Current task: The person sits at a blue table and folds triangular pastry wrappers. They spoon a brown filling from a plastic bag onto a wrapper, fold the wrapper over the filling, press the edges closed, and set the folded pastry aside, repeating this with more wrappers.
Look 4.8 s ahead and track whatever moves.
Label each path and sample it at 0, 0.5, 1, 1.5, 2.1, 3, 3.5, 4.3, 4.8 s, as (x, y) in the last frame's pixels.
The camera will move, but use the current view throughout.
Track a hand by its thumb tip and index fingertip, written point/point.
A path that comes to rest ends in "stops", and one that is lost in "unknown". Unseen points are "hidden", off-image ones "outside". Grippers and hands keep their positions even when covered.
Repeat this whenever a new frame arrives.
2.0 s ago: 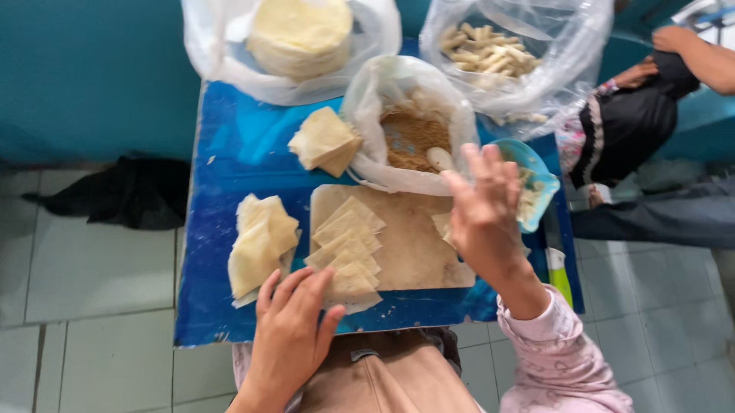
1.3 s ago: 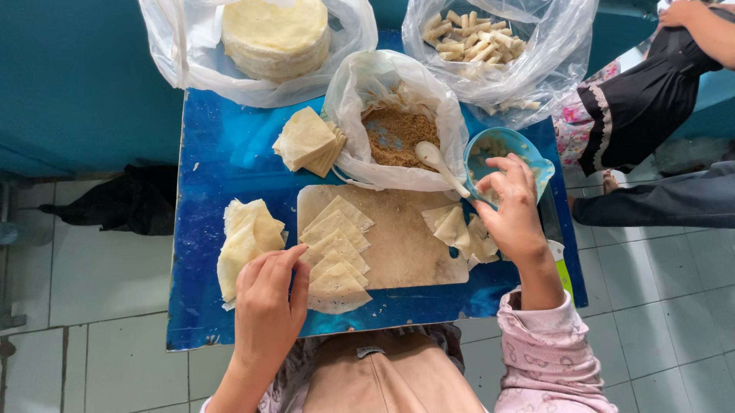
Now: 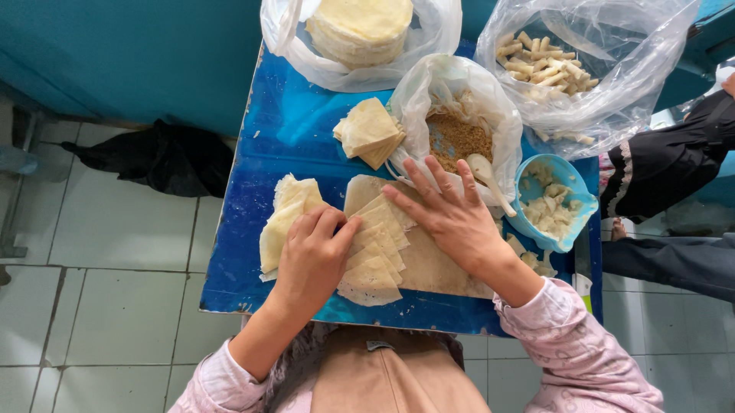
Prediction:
white plastic spoon: (489, 181) (489, 181) (489, 181) (489, 181) (489, 181) (477, 171) (454, 153) (453, 238) (454, 284)
triangular pastry wrapper: (370, 286) (370, 286) (370, 286) (385, 293) (458, 305) (439, 267) (438, 268) (439, 269) (444, 267)
left hand: (345, 239)/(356, 219) (350, 246)/(344, 242) (339, 253)/(337, 248) (330, 257)/(332, 249) (428, 295)/(435, 295) (413, 261)/(409, 248) (400, 270)/(405, 251) (405, 275)/(407, 252) (410, 275)/(415, 252)
right hand: (428, 208)/(387, 186) (397, 288)/(403, 252) (381, 291)/(398, 254) (398, 296)/(425, 239) (475, 295)/(500, 232) (477, 200)/(479, 187) (476, 153)/(468, 151) (494, 239)/(484, 234) (479, 318)/(474, 308)

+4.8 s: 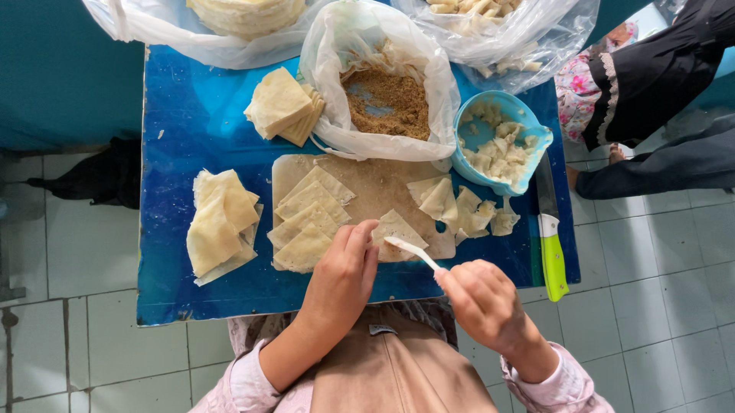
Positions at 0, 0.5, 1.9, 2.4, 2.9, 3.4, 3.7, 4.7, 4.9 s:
white plastic spoon: (415, 250) (411, 146) (387, 100) stops
left hand: (375, 248)/(374, 223) (386, 243)/(382, 207) (378, 266)/(387, 245) (377, 264)/(381, 248) (376, 260)/(376, 246) (379, 250)/(380, 240) (375, 247)/(377, 239) (372, 263)/(381, 238) (373, 266)/(384, 238)
right hand: (451, 278)/(442, 270) (441, 184)/(434, 159) (405, 255)/(402, 244) (400, 249)/(405, 249) (397, 256)/(400, 242) (400, 248)/(394, 236) (394, 244)/(397, 232) (396, 252)/(397, 241) (399, 250)/(399, 233)

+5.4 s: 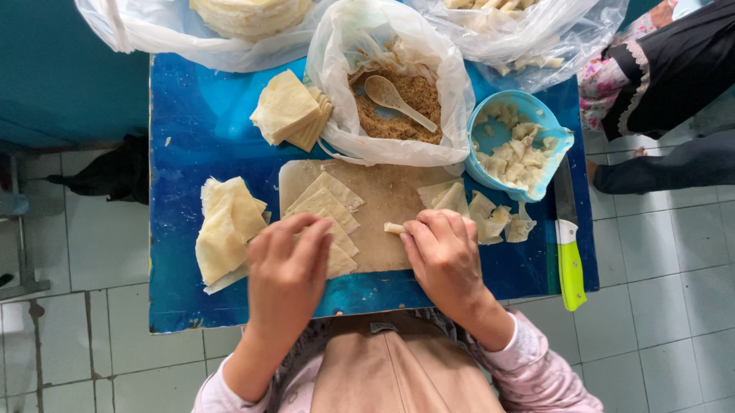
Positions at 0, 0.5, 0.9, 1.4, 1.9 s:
triangular pastry wrapper: (336, 259) (336, 259) (339, 256) (411, 231) (421, 230)
left hand: (325, 239)/(324, 223) (280, 241)/(277, 227) (314, 226)/(306, 225) (301, 234)/(300, 223) (394, 241)/(382, 241)
right hand: (402, 232)/(404, 220) outside (375, 273)/(357, 260) (445, 258)/(435, 245) (421, 118)/(430, 118)

